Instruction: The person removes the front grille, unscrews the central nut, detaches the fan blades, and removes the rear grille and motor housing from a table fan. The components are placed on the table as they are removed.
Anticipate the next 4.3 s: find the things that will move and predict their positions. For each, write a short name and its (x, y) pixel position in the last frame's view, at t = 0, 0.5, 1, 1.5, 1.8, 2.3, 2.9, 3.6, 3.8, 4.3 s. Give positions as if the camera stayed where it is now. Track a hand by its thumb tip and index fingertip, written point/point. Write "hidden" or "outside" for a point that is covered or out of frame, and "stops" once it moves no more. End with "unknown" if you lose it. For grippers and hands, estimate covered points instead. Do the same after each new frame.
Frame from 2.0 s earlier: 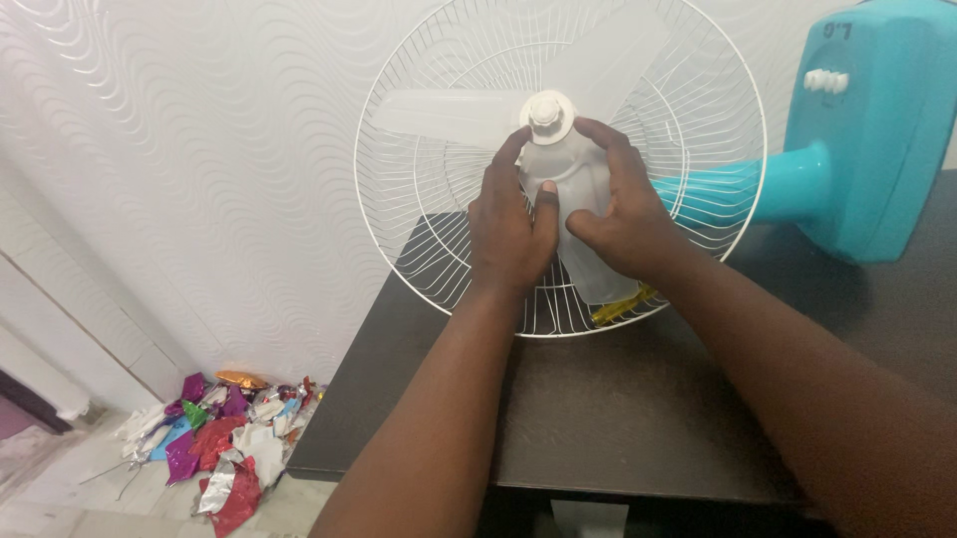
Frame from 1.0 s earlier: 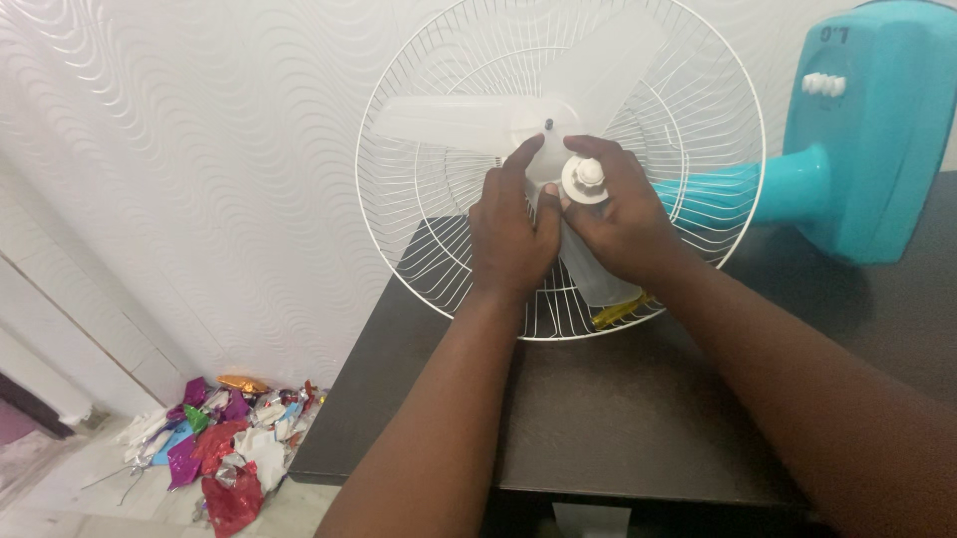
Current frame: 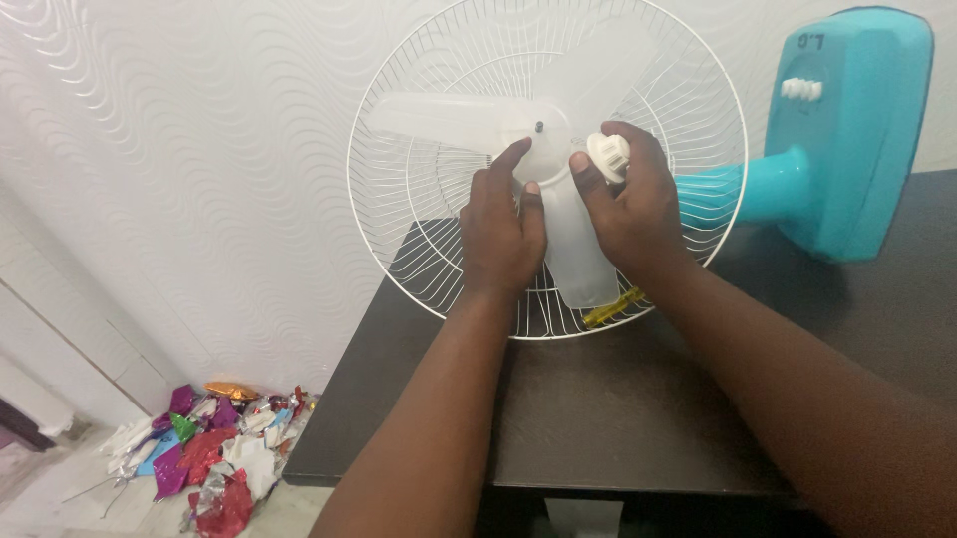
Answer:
white round blade cap nut: (607, 155) (690, 135) (786, 148) outside outside outside outside outside outside outside
left hand: (531, 187)/(523, 141) (528, 182)/(504, 132) (582, 160)/(520, 127) outside outside outside outside outside outside outside
right hand: (578, 161)/(605, 128) (669, 130)/(672, 121) (792, 123)/(764, 132) outside outside outside outside outside outside outside

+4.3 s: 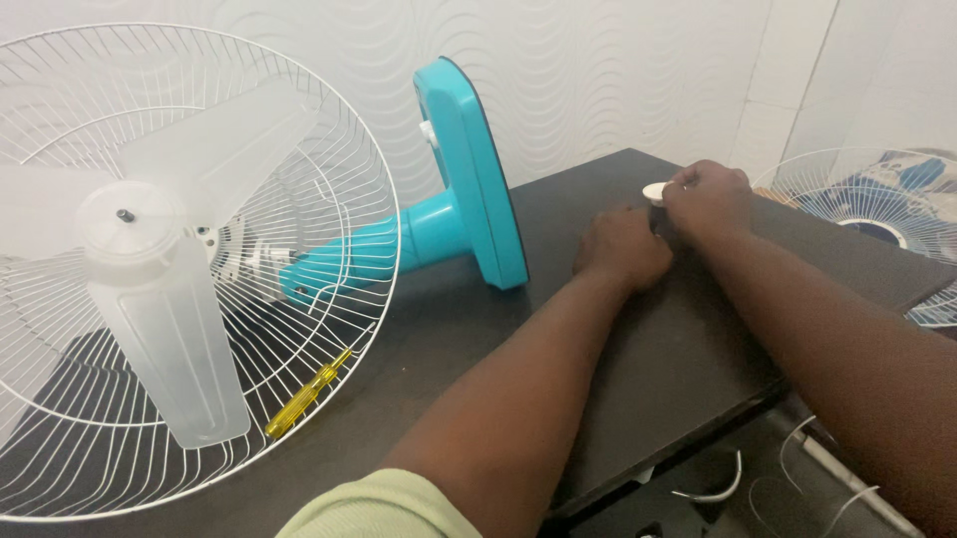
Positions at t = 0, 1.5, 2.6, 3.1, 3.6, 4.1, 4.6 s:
white round blade cap nut: (656, 193) (674, 194) (630, 239) hidden hidden hidden hidden
translucent three-blade fan propeller: (132, 227) (132, 227) (132, 227) (132, 227) (115, 240) (125, 233) (129, 230)
left hand: (657, 240)/(649, 225) (650, 284)/(645, 272) (420, 228)/(422, 238) (246, 223)/(253, 225) outside outside/(34, 255) (34, 243)/(76, 266)
right hand: (674, 187)/(681, 186) (635, 224)/(653, 221) (441, 165)/(457, 215) (274, 214)/(304, 246) (171, 263)/(200, 268) (155, 259)/(170, 264) (170, 256)/(181, 261)

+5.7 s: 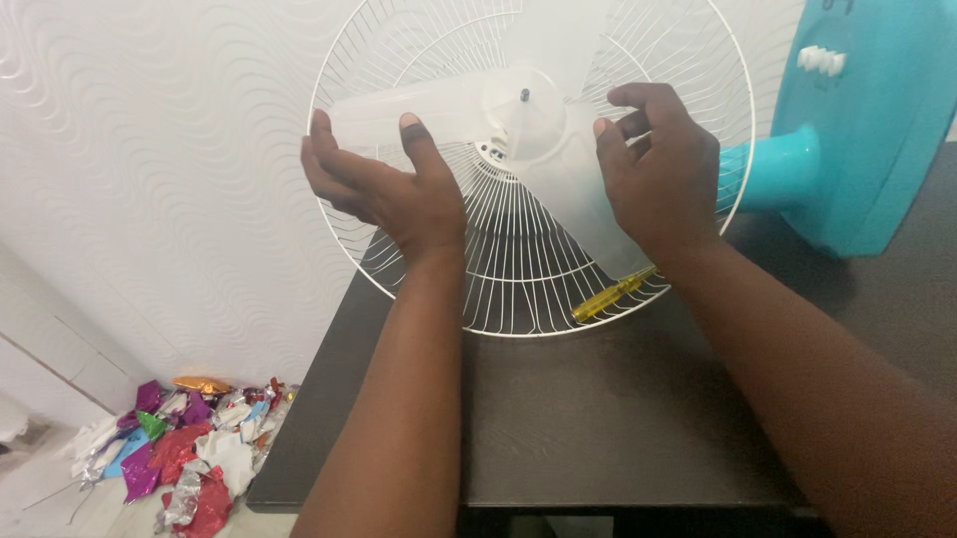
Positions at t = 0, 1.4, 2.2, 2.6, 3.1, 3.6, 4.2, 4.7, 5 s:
left hand: (410, 123)/(308, 112) (250, 145)/(343, 124) (409, 133)/(417, 148) (417, 122)/(433, 131) (470, 121)/(499, 130) (497, 130)/(508, 128) (496, 131)/(507, 130) (501, 125)/(507, 120) (499, 128)/(505, 121)
right hand: (600, 127)/(617, 95) (603, 153)/(610, 102) (560, 176)/(563, 130) (589, 158)/(597, 100) (584, 152)/(590, 141) (576, 156)/(581, 152) (570, 161)/(572, 173) (581, 148)/(577, 169) (585, 154)/(578, 172)

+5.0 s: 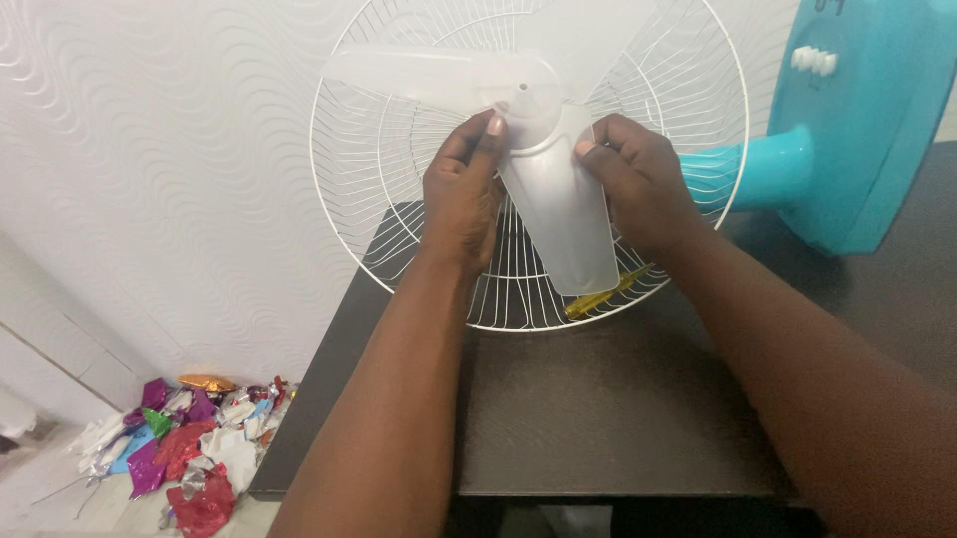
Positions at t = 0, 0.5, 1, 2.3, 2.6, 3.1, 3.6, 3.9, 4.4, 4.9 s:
translucent three-blade fan propeller: (523, 100) (526, 96) (544, 86) hidden hidden hidden outside outside outside outside
left hand: (499, 126)/(506, 119) (502, 124)/(508, 110) (504, 119)/(515, 100) outside outside outside outside outside outside outside
right hand: (585, 150)/(579, 168) (592, 144)/(587, 160) (605, 128)/(601, 142) outside outside outside outside outside outside outside

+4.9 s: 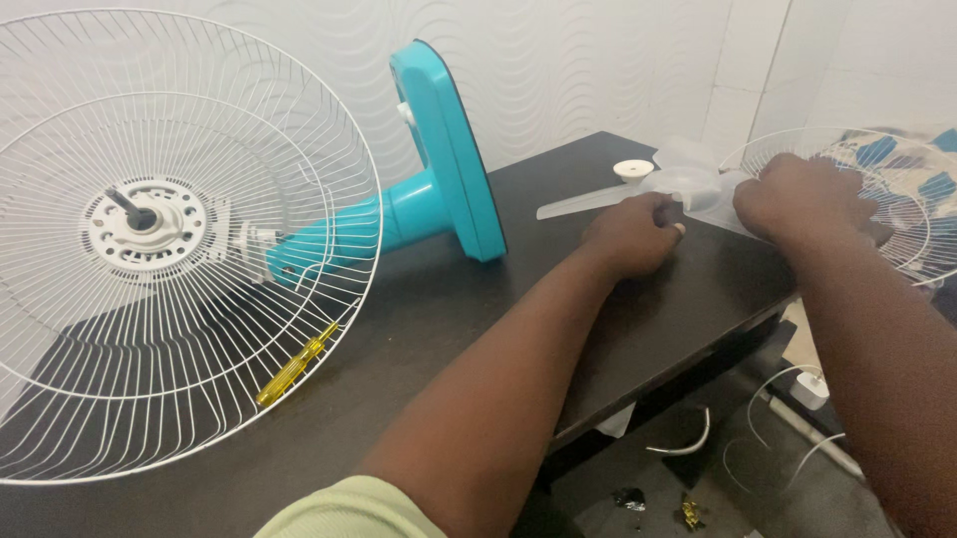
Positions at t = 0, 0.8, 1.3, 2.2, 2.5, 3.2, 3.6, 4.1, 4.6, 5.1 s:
translucent three-blade fan propeller: (691, 187) (467, 232) stops
white rear grille lock nut: (144, 224) (144, 224) (144, 224) (144, 224) (144, 224) (144, 224) (115, 210) stops
left hand: (679, 231)/(669, 204) (610, 198)/(601, 163) (573, 177)/(561, 107) (334, 152)/(322, 106) (225, 164)/(205, 121) (53, 211)/outside (68, 219)/(36, 204) (61, 247)/(9, 236) (67, 249)/(19, 251) (19, 241)/(5, 200)
right hand: (756, 194)/(779, 181) (626, 155)/(635, 156) (586, 165)/(587, 166) (576, 146)/(574, 145) (519, 95)/(514, 92) (140, 225)/(131, 195) (111, 231)/(111, 196) (139, 236)/(100, 204) (143, 215)/(90, 199) (137, 219)/(91, 201)

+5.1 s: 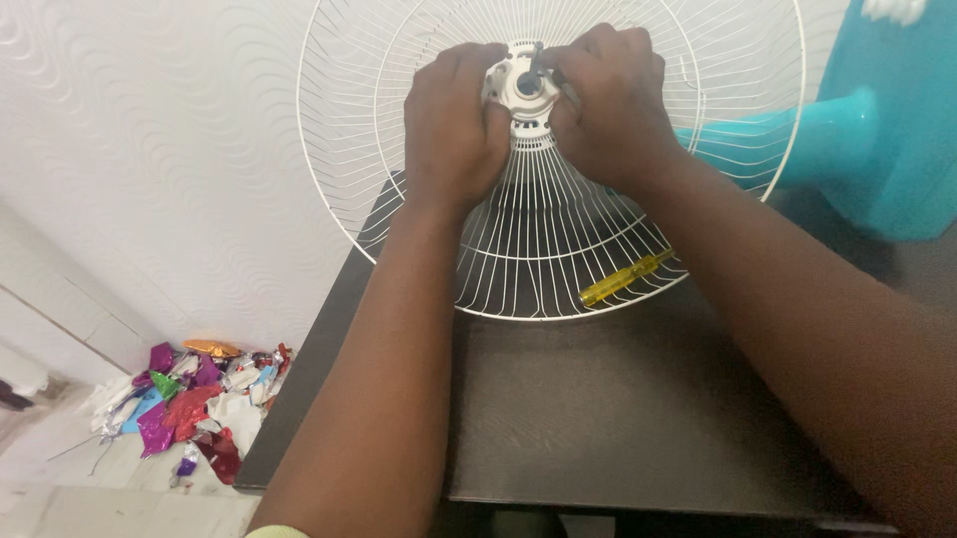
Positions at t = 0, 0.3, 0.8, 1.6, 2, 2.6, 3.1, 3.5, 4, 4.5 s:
left hand: (492, 101)/(499, 59) (494, 109)/(514, 54) (501, 107)/(515, 57) (503, 106)/(517, 55) (510, 118)/(519, 62) (529, 121)/(504, 74) (522, 109)/(498, 81) (501, 108)/(498, 90) (505, 105)/(497, 99) (508, 122)/(503, 117)
right hand: (570, 99)/(547, 72) (571, 98)/(546, 70) (569, 96)/(544, 63) (565, 98)/(557, 67) (571, 106)/(562, 77) (548, 126)/(560, 76) (543, 131)/(567, 73) (551, 126)/(561, 82) (562, 122)/(559, 74) (574, 102)/(556, 77)

